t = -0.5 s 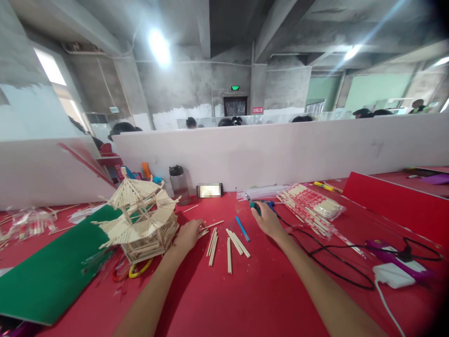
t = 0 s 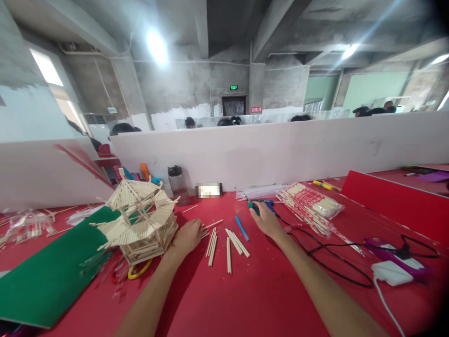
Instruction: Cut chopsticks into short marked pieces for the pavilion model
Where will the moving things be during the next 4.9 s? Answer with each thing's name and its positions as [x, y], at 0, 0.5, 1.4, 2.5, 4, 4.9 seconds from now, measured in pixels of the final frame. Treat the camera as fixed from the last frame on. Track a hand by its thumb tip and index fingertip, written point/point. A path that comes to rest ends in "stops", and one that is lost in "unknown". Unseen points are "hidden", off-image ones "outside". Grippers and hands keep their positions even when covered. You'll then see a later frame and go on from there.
teal-handled cutters: [253, 207] [248, 209] [253, 213] [241, 227] stops
wooden chopstick: [213, 224] [213, 216] [214, 214] [225, 219] stops
left hand: [200, 229]/[200, 231] [201, 225]/[204, 222] [219, 224]/[215, 207] [226, 231]/[227, 216] [228, 231]/[229, 215] [228, 233]/[231, 216]
right hand: [252, 209]/[251, 204] [249, 213]/[248, 204] [250, 211]/[247, 216] [242, 230]/[237, 230] stops

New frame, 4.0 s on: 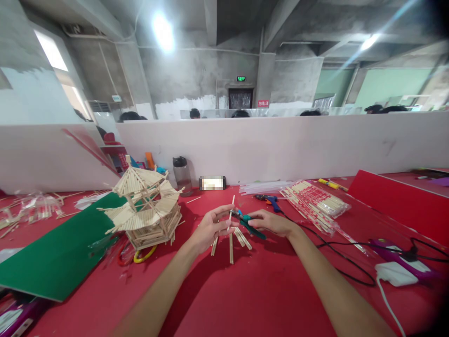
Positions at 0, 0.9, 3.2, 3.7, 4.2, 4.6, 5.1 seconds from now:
teal-handled cutters: [246, 222] [244, 219] [252, 213] [247, 212] [252, 212] [256, 213] [262, 216]
wooden chopstick: [231, 213] [231, 211] [238, 197] [236, 200] [243, 199] [247, 201] [262, 210]
left hand: [233, 223]/[234, 207] [233, 225]/[236, 209] [238, 221]/[243, 203] [241, 206]/[245, 191] [249, 205]/[251, 187] [256, 209]/[257, 188] [262, 225]/[274, 201]
right hand: [249, 223]/[242, 222] [248, 225]/[241, 221] [252, 213]/[245, 212] [251, 213]/[245, 214] [258, 214]/[248, 214] [260, 218]/[250, 214] [264, 231]/[250, 215]

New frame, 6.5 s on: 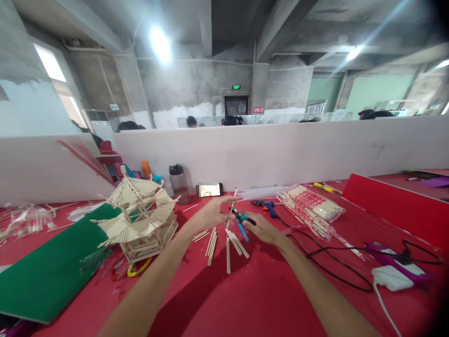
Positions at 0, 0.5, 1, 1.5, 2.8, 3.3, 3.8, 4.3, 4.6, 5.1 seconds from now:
left hand: [235, 216]/[240, 199] [230, 220]/[236, 205] [231, 217]/[239, 207] [228, 218]/[236, 207] [227, 219]/[235, 209] [226, 219]/[237, 208] [228, 220]/[239, 210] [230, 221]/[239, 211] [228, 220]/[238, 213] [225, 217]/[234, 207]
right hand: [242, 222]/[236, 221] [238, 223]/[240, 228] [238, 223]/[235, 217] [234, 221]/[236, 220] [233, 222]/[237, 223] [235, 223]/[238, 222] [237, 223]/[238, 222] [236, 223]/[238, 224] [234, 223]/[236, 221] [246, 221]/[254, 221]

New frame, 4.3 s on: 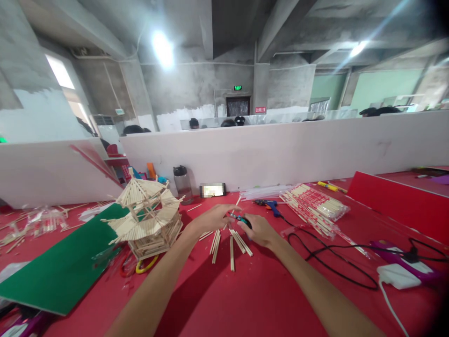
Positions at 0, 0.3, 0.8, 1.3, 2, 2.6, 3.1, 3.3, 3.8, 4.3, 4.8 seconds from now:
teal-handled cutters: [243, 221] [240, 220] [252, 218] [274, 219] stops
wooden chopstick: [234, 210] [234, 207] [230, 203] [243, 212] [249, 222] [250, 222] [250, 221] hidden hidden hidden hidden
left hand: [233, 220]/[242, 210] [231, 219]/[241, 212] [228, 216]/[236, 206] [229, 227]/[242, 225] [206, 220]/[212, 214] unknown
right hand: [239, 222]/[241, 223] [237, 221]/[239, 220] [249, 220]/[256, 220] [246, 209]/[242, 210] [254, 223]/[254, 223] [251, 222]/[253, 223] [251, 222]/[252, 225] stops

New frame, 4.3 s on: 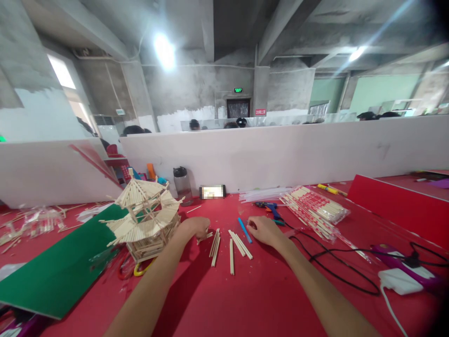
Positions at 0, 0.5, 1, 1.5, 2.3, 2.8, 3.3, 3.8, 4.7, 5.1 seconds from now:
bunch of short chopstick pieces: [206, 235] [206, 235] [219, 215] [226, 217] stops
left hand: [199, 240]/[200, 240] [203, 238]/[202, 238] [220, 217]/[216, 219] [229, 217]/[224, 218] [231, 219]/[228, 214] [232, 220]/[228, 214] [231, 222]/[228, 215] stops
right hand: [250, 226]/[251, 229] [250, 226]/[250, 229] [233, 216]/[230, 210] [225, 212]/[223, 211] [227, 217]/[225, 215] [226, 218]/[223, 213] [226, 218]/[224, 213] [226, 219]/[223, 216] stops

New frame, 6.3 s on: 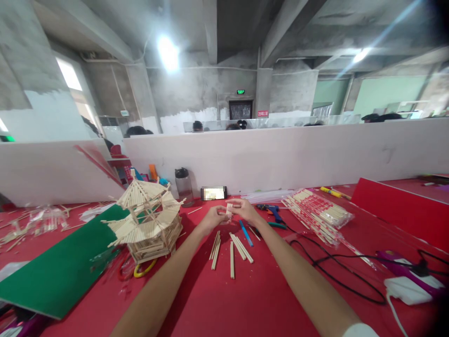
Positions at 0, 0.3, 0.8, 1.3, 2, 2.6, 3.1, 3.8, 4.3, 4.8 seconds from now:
left hand: [233, 216]/[229, 212] [233, 216]/[229, 212] [233, 216]/[230, 211] [237, 220]/[232, 200] [236, 221]/[232, 198] [236, 227]/[238, 206] [235, 228]/[237, 208] [231, 221]/[231, 204] stops
right hand: [229, 210]/[227, 203] [227, 210]/[223, 203] [229, 210]/[224, 202] [233, 205]/[228, 196] [232, 210]/[228, 196] [232, 216]/[227, 203] [231, 217]/[225, 203] [225, 212]/[225, 214] stops

